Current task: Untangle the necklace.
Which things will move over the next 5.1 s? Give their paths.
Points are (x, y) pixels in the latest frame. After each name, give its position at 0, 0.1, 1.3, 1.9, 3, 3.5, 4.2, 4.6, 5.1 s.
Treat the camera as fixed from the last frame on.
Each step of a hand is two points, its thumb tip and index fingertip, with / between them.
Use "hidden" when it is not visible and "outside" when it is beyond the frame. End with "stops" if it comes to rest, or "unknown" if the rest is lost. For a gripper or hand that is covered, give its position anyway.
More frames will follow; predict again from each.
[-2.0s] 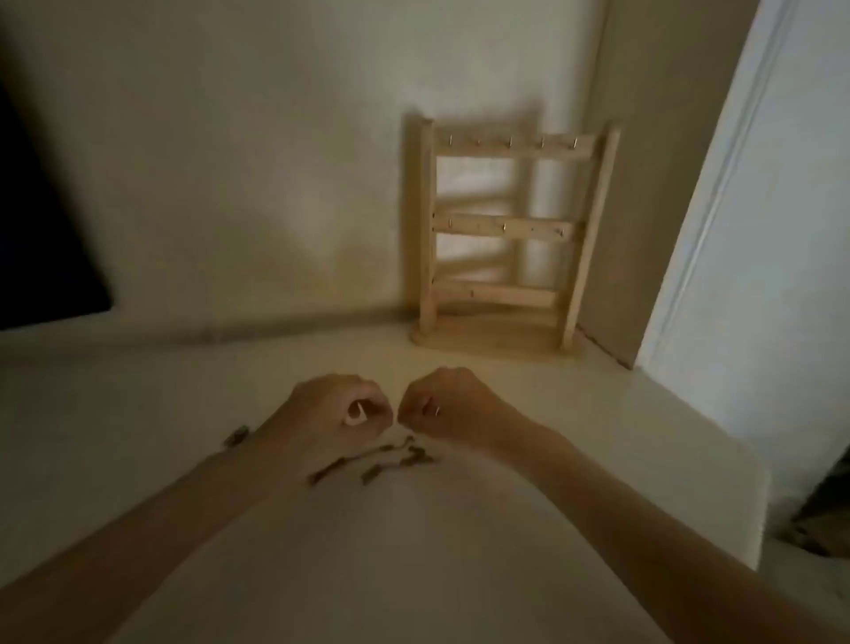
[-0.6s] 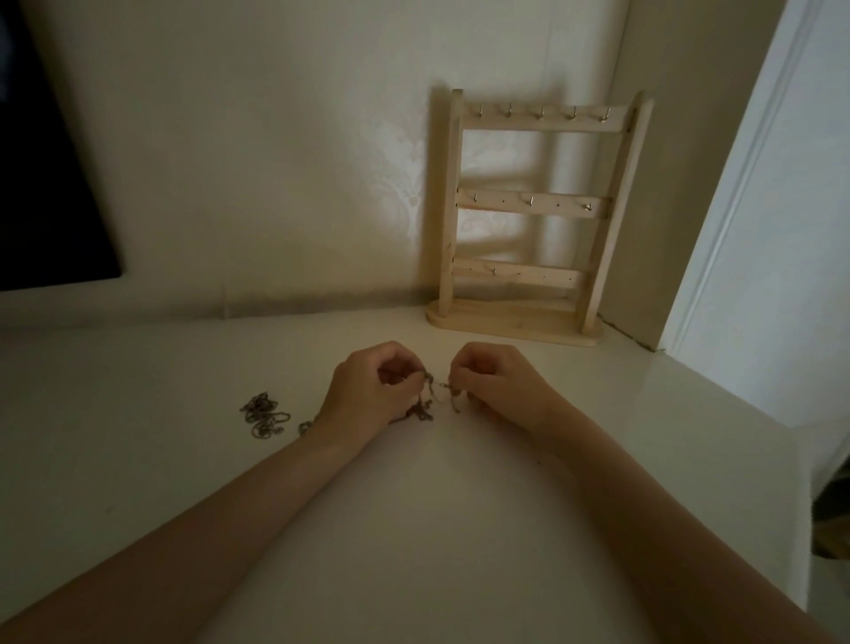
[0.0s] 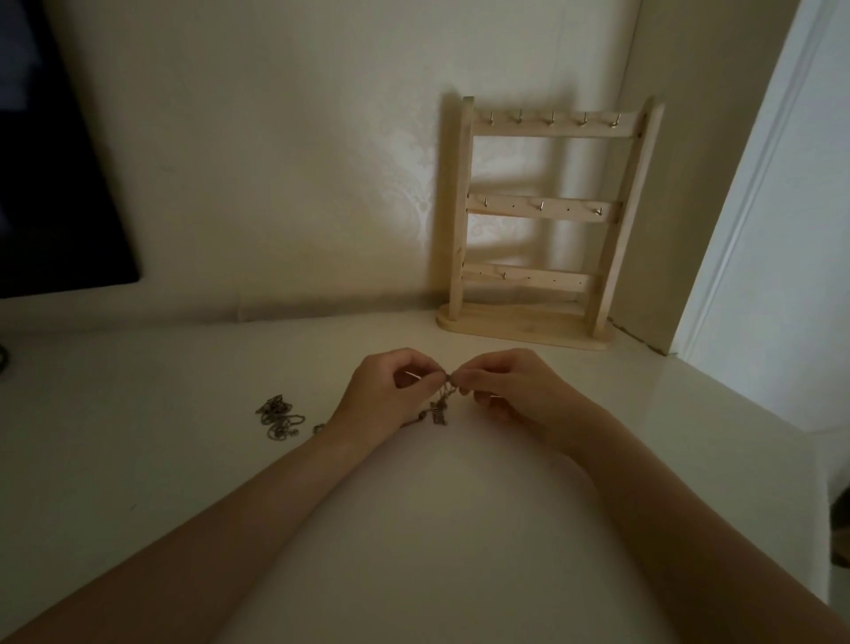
thin silver necklace with pendant: (444, 398) (445, 397) (439, 408) (439, 407) (451, 404) (453, 412) (457, 412) (459, 412) (452, 401)
left hand: (445, 371)/(450, 372) (447, 371)/(449, 371) (435, 387)/(428, 367) (436, 387)/(426, 360) (445, 385)/(453, 374) (449, 399)/(447, 393) (450, 402)/(462, 374) (454, 399)/(460, 364) (451, 366)/(422, 346)
right hand: (449, 377)/(447, 387) (454, 376)/(448, 383) (440, 387)/(438, 393) (438, 385)/(440, 398) (454, 378)/(454, 388) (447, 387)/(442, 398) (453, 392)/(458, 412) (455, 390)/(463, 403) (450, 367)/(445, 383)

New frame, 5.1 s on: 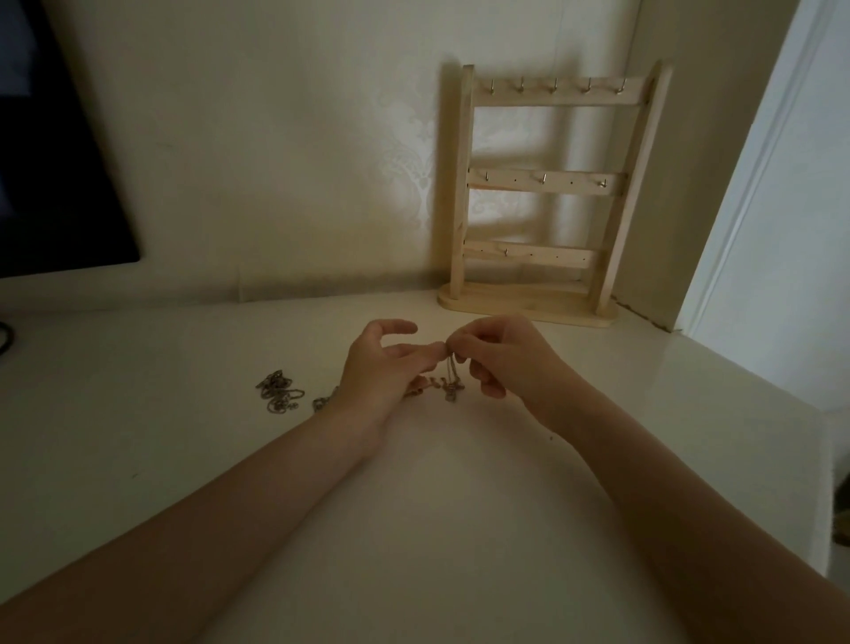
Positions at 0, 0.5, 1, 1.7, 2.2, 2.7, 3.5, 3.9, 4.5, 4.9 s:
thin silver necklace with pendant: (452, 374) (445, 371) (448, 374) (444, 383) (449, 366) (435, 363) (440, 345) (435, 360) (446, 369) (450, 373)
left hand: (451, 339)/(421, 321) (445, 337)/(424, 325) (451, 339)/(434, 329) (443, 354)/(453, 348) (434, 338)/(442, 341) (422, 327)/(428, 334) (421, 327)/(428, 329) (422, 332)/(427, 333) (441, 335)/(443, 328) (422, 328)/(429, 324)
right hand: (449, 341)/(444, 356) (444, 343)/(442, 356) (446, 347)/(442, 366) (447, 354)/(459, 338) (462, 334)/(469, 312) (440, 354)/(437, 337) (450, 350)/(453, 354) (442, 343)/(433, 344) (444, 349)/(437, 360) (450, 347)/(447, 360)

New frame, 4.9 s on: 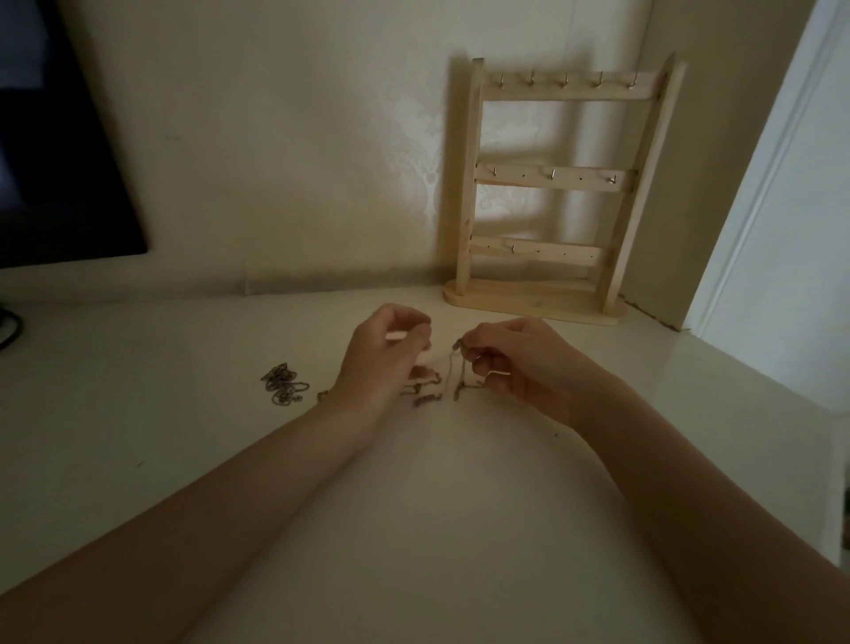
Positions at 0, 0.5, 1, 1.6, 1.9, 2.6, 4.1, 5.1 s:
left hand: (428, 323)/(435, 319) (451, 335)/(448, 320) (455, 339)/(443, 310) (454, 343)/(448, 324) (458, 344)/(458, 331) (467, 343)/(474, 353) (460, 352)/(454, 335) (451, 356)/(456, 354)
right hand: (456, 343)/(452, 356) (456, 338)/(446, 345) (453, 345)/(451, 353) (453, 336)/(448, 350) (456, 353)/(452, 368) (462, 346)/(468, 355) (456, 362)/(463, 364) (447, 370)/(448, 379)

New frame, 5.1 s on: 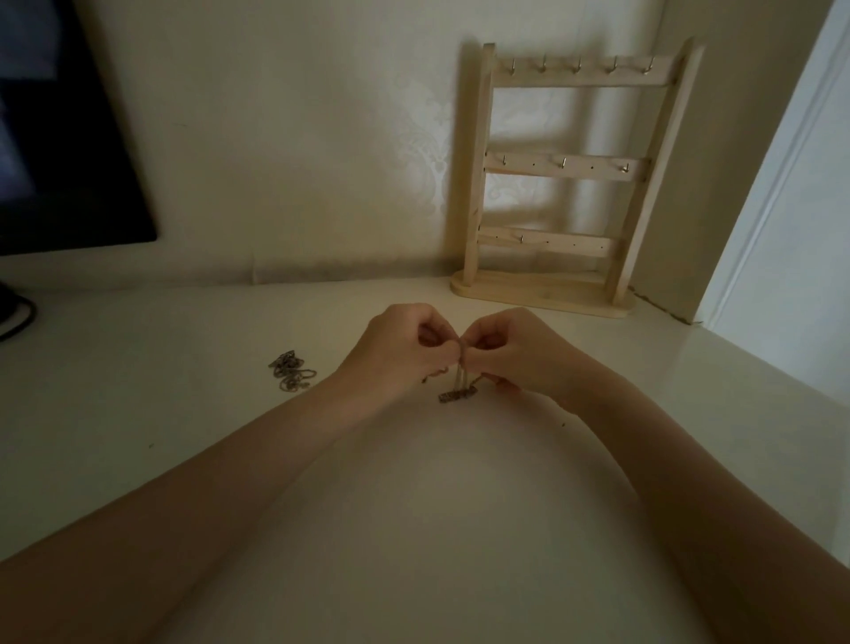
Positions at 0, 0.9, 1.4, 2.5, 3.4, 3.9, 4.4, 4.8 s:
thin silver necklace with pendant: (461, 373) (460, 365) (442, 363) (473, 356) (437, 348) (449, 360) (458, 356) (460, 354)
left hand: (458, 345)/(462, 342) (463, 327)/(462, 317) (458, 314)/(460, 309) (449, 335)/(452, 332) (445, 309)/(446, 304) (460, 330)/(459, 322) (465, 331)/(462, 329) (465, 319)/(473, 325)
right hand: (453, 359)/(454, 367) (461, 325)/(462, 332) (447, 340)/(446, 354) (480, 338)/(491, 337) (470, 308)/(456, 310) (461, 335)/(458, 346) (468, 332)/(459, 349) (470, 324)/(469, 339)

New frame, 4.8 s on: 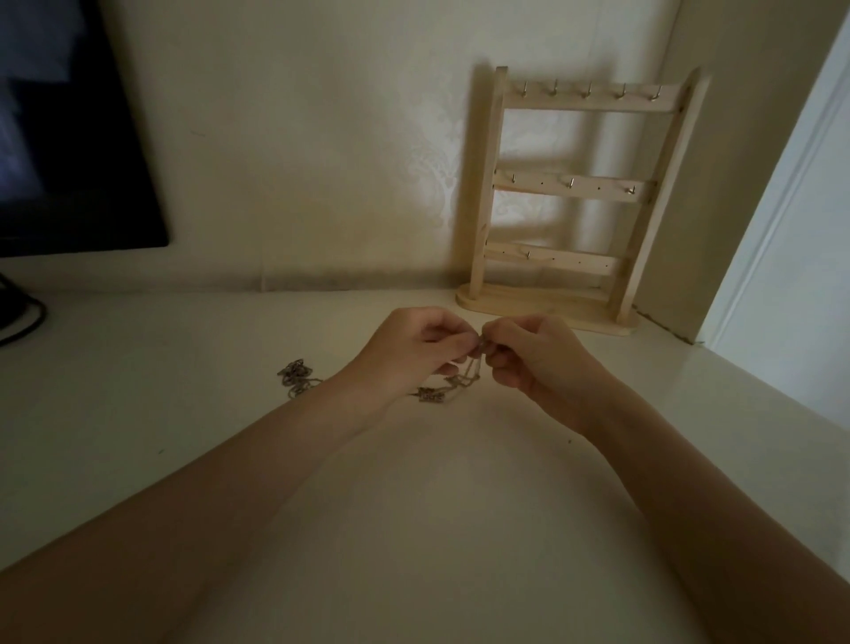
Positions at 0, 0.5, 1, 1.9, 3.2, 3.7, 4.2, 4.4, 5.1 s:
thin silver necklace with pendant: (469, 368) (464, 370) (468, 369) (464, 369) (496, 361) (478, 352) (475, 329) (483, 328) (465, 372)
left hand: (475, 333)/(482, 339) (465, 335)/(474, 349) (474, 338)/(484, 348) (468, 333)/(471, 336) (430, 313)/(455, 331) (457, 318)/(467, 324) (434, 311)/(443, 323) (428, 326)/(442, 320) (461, 359)/(474, 353)
right hand: (478, 338)/(478, 353) (466, 338)/(463, 344) (477, 334)/(496, 307) (469, 348)/(483, 321) (504, 310)/(523, 305) (484, 319)/(483, 309) (519, 319)/(509, 323) (533, 315)/(528, 319) (467, 371)/(446, 365)

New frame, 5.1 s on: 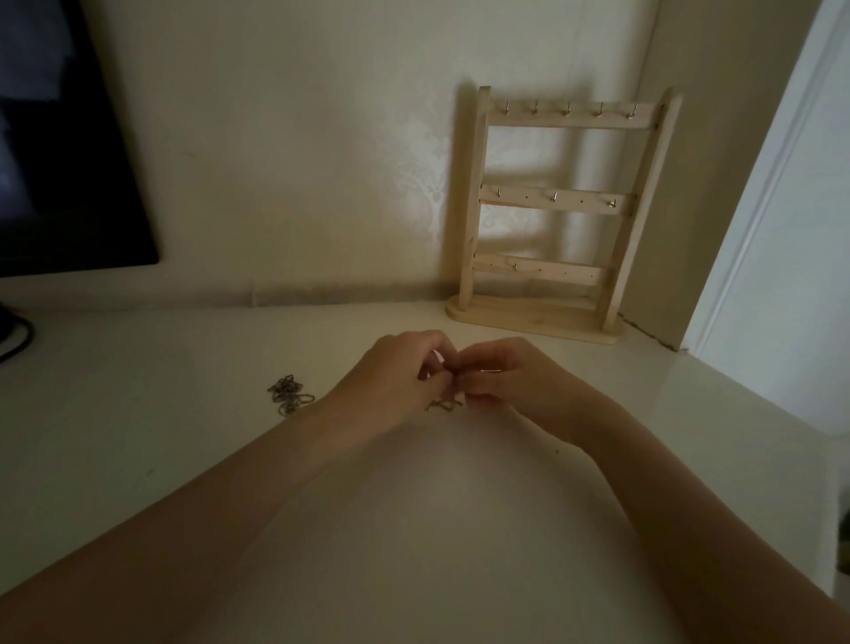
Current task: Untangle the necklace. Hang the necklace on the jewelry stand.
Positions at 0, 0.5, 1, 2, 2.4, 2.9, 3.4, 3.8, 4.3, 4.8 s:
thin silver necklace with pendant: (454, 385) (458, 390) (467, 337) (470, 313) (486, 305) (497, 304) (498, 152) (502, 188) (502, 223) (502, 227)
left hand: (450, 372)/(462, 366) (455, 347)/(461, 350) (393, 315)/(399, 321) (466, 291)/(469, 296) (473, 271)/(479, 273) (502, 303)/(508, 304) (480, 248)/(497, 248) (478, 313)/(495, 290) (483, 340)/(510, 333) (487, 336)/(505, 330)
right hand: (456, 384)/(435, 378) (447, 372)/(442, 382) (546, 327)/(540, 337) (500, 253)/(501, 258) (494, 257)/(496, 263) (500, 240)/(494, 273) (513, 37)/(512, 13) (505, 77)/(511, 55) (517, 85)/(505, 80) (502, 91)/(494, 104)

